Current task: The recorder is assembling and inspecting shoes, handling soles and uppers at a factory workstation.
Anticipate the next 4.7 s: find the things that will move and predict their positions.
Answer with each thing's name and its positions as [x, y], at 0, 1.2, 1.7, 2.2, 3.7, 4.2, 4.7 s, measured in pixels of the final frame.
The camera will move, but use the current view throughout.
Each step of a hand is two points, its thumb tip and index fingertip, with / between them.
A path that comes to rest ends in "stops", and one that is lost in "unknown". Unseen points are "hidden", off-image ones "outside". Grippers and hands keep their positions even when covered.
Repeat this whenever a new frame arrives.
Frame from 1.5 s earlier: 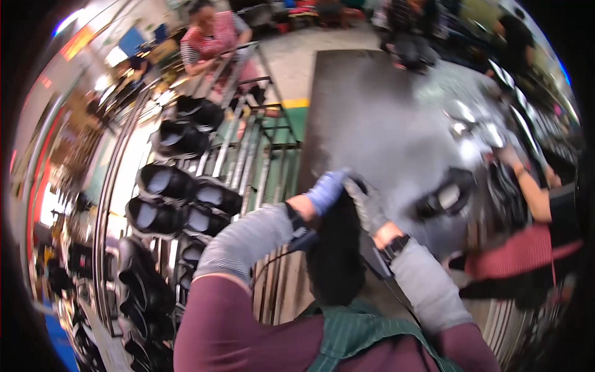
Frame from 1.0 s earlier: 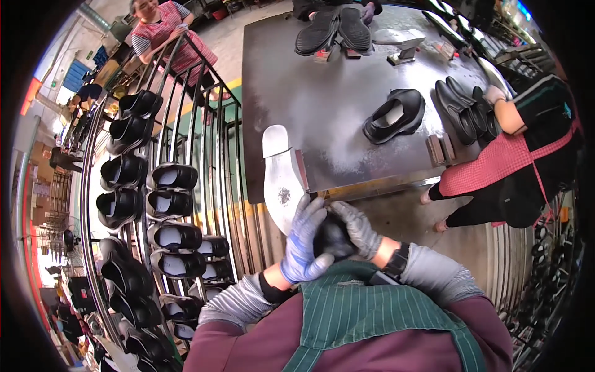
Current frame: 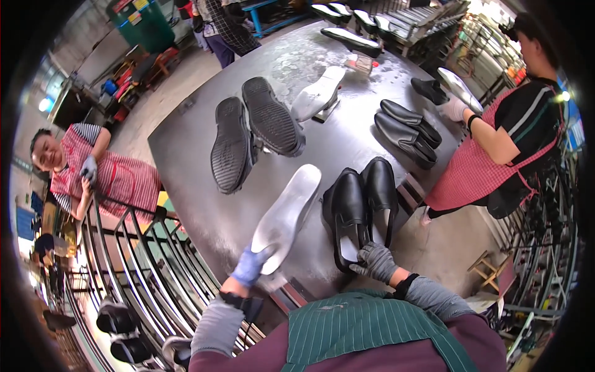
black slip-on shoe: [346, 219] [186, 308] [161, 305] [165, 323] stops
black slip-on shoe: [379, 200] [185, 279] [153, 290] [153, 304] stops
black slip-on shoe: [231, 144] [231, 144] [231, 144] [228, 149] [308, 337] stops
black slip-on shoe: [272, 116] [272, 116] [272, 116] [262, 120] [315, 218] stops
silver metal shoe last: [286, 216] [353, 105] [353, 105] [353, 105] hidden hidden hidden
left hand: [274, 249]/[274, 237] [203, 308]/[201, 308] [159, 295]/[158, 302] [239, 162]/[246, 162] [335, 355]/[343, 342] [345, 347]/[361, 338] [257, 322]/[265, 317]
right hand: [353, 268]/[363, 260] [364, 243]/[348, 229] [373, 250]/[369, 237] [286, 131]/[280, 134] [428, 275]/[409, 288] [447, 283]/[424, 303] [387, 283]/[373, 273]

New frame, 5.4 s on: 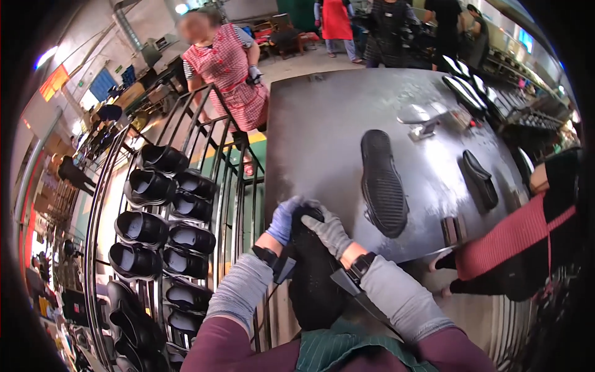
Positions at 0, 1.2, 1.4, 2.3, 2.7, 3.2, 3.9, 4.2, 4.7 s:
black slip-on shoe: [313, 268] [426, 202] [421, 209] stops
black slip-on shoe: [383, 183] [383, 183] [383, 184] [383, 224] [314, 215] [311, 267] [310, 275] [311, 310] [370, 306]
silver metal shoe last: hidden [310, 253] [311, 209] [427, 126] stops
silver metal shoe last: hidden hidden hidden hidden hidden hidden hidden [305, 240] [307, 275]
left hand: [300, 197]/[314, 203] [312, 280]/[303, 268] [299, 237]/[293, 226] [366, 186]/[371, 188] [298, 168]/[299, 167] [322, 210]/[317, 209] [315, 208]/[321, 208] [311, 270]/[316, 253] [311, 309]/[289, 289]
right hand: [305, 220]/[307, 205] [408, 223]/[416, 212] [387, 202]/[382, 197] [410, 249]/[408, 255] [325, 247]/[322, 241] [332, 269]/[334, 263] [312, 219]/[311, 210] [316, 261]/[313, 253] [370, 311]/[381, 304]

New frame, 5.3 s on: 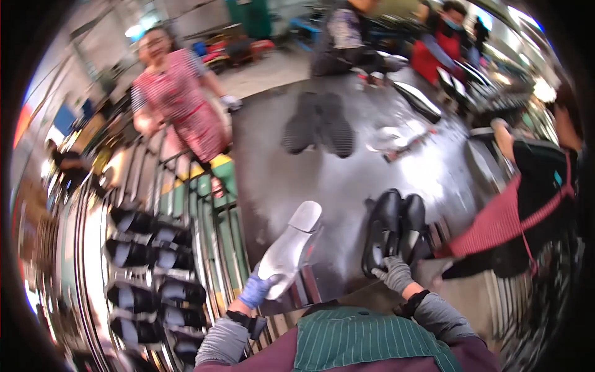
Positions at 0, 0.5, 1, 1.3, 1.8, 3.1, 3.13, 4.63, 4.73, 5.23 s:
black slip-on shoe: [413, 228] [415, 234] [404, 245] [391, 255] [293, 353] hidden hidden [217, 298] stops
black slip-on shoe: [382, 232] [388, 229] [378, 232] [361, 247] [284, 365] hidden hidden [219, 319] stops
black slip-on shoe: [300, 124] [300, 124] [300, 124] [300, 124] [300, 124] [316, 129] [313, 129] [308, 292] [307, 297] [324, 330]
black slip-on shoe: [335, 125] [335, 125] [335, 125] [335, 125] [335, 125] [343, 129] [340, 128] [353, 215] stops
silver metal shoe last: [289, 249] [391, 179] [417, 160] [417, 160] [417, 160] hidden hidden hidden hidden hidden
left hand: [285, 276]/[280, 257] [376, 188]/[379, 187] [386, 268]/[381, 261] [364, 276]/[360, 266] outside/[292, 362] [311, 133]/[313, 137] [312, 132]/[315, 137] [278, 260]/[292, 256] [280, 242]/[292, 241] [326, 310]/[326, 288]
right hand: [375, 272]/[385, 267] [373, 284]/[382, 281] [393, 295]/[398, 280] [433, 299]/[436, 294] [423, 276]/[421, 265] [358, 138]/[351, 142] [355, 137]/[347, 141] [293, 256]/[291, 247] [284, 254]/[280, 247] [327, 299]/[320, 293]

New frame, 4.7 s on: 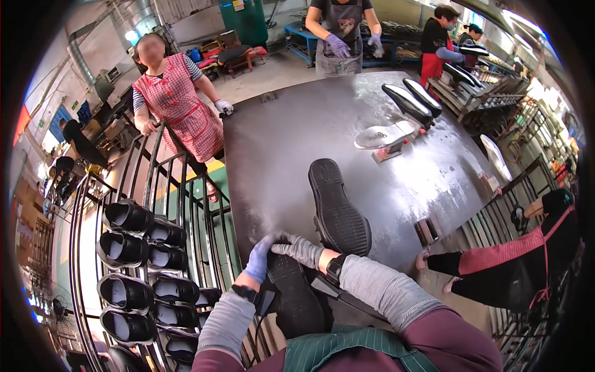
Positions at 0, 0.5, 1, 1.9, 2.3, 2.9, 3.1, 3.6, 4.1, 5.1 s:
black slip-on shoe: [297, 293] [314, 325] [389, 273] [387, 224] [387, 224] [387, 224] [387, 224] [387, 224] [387, 224] [392, 223]
black slip-on shoe: [338, 208] [338, 208] [338, 208] [341, 243] [310, 248] [288, 299] [289, 297] [304, 329] [377, 335] [361, 222]
silver metal shoe last: hidden [293, 276] [292, 292] [315, 159] [332, 150] stops
silver metal shoe last: hidden hidden hidden hidden hidden hidden hidden [288, 270] [292, 305] [297, 160]
left hand: [269, 237]/[281, 237] [314, 301]/[314, 279] [293, 321]/[279, 311] [299, 179]/[307, 182] [269, 203]/[272, 205] [283, 251]/[280, 250] [276, 244]/[286, 242] [297, 284]/[302, 273] [299, 337]/[272, 323] [345, 223]/[339, 212]
right hand: [273, 248]/[270, 242] [315, 291]/[308, 286] [384, 299]/[394, 293] [366, 260]/[377, 240] [328, 255]/[341, 252] [302, 293]/[305, 286] [278, 254]/[275, 245] [293, 286]/[290, 277] [377, 322]/[384, 322] [386, 253]/[405, 238]

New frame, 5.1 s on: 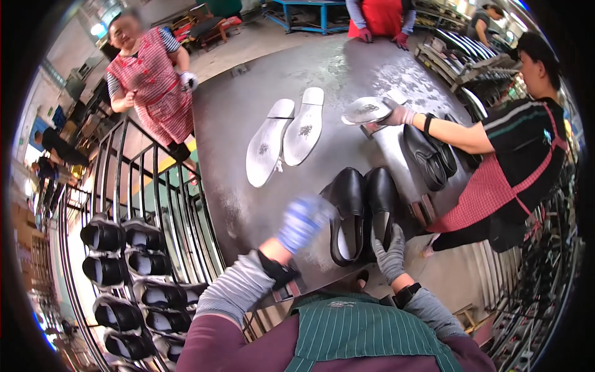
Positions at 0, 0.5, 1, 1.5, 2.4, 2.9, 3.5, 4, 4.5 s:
black slip-on shoe: [381, 206] [355, 231] [202, 256] [175, 242] [175, 242] [175, 242] [175, 242] [175, 242] hidden
black slip-on shoe: [347, 214] [314, 227] [208, 282] [179, 261] [179, 261] [179, 261] [179, 261] [179, 261] hidden
silver metal shoe last: [269, 143] [269, 143] [269, 143] [269, 143] [256, 192] [259, 206] [270, 245] [277, 251] [277, 251]
metal shoehorn with red-tipped handle: hidden hidden hidden hidden hidden hidden hidden [300, 291] [434, 267]
left hand: [328, 215]/[320, 203] [330, 255]/[323, 243] [206, 266]/[205, 268] [209, 219]/[200, 219] [245, 214]/[219, 199] [258, 219]/[276, 219] [284, 273]/[255, 254] [290, 298]/[273, 287] [421, 201]/[410, 205]
right hand: [376, 240]/[396, 224] [393, 253]/[391, 237] [361, 232]/[358, 218] [377, 254]/[379, 243] [406, 286]/[410, 277] [409, 284]/[410, 275] [293, 290]/[294, 290] [314, 289]/[311, 287] [452, 265]/[446, 272]

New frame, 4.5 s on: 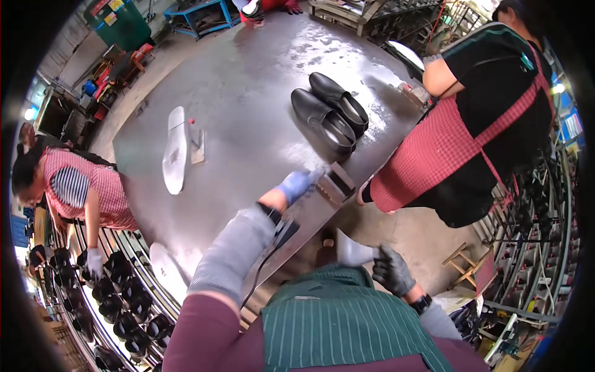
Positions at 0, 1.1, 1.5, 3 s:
silver metal shoe last: [169, 270] [169, 270] [169, 270] [241, 317]
metal shoehorn with red-tipped handle: [358, 252] [190, 294] [204, 332] hidden
black shoe upper: [322, 124] [147, 259] [184, 285] [243, 325]
left hand: [321, 173]/[316, 180] [148, 282]/[142, 263] [172, 260]/[179, 246] [270, 341]/[262, 331]
right hand: [384, 245]/[377, 256] [177, 270]/[185, 279] [206, 316]/[198, 323] [274, 353]/[275, 326]

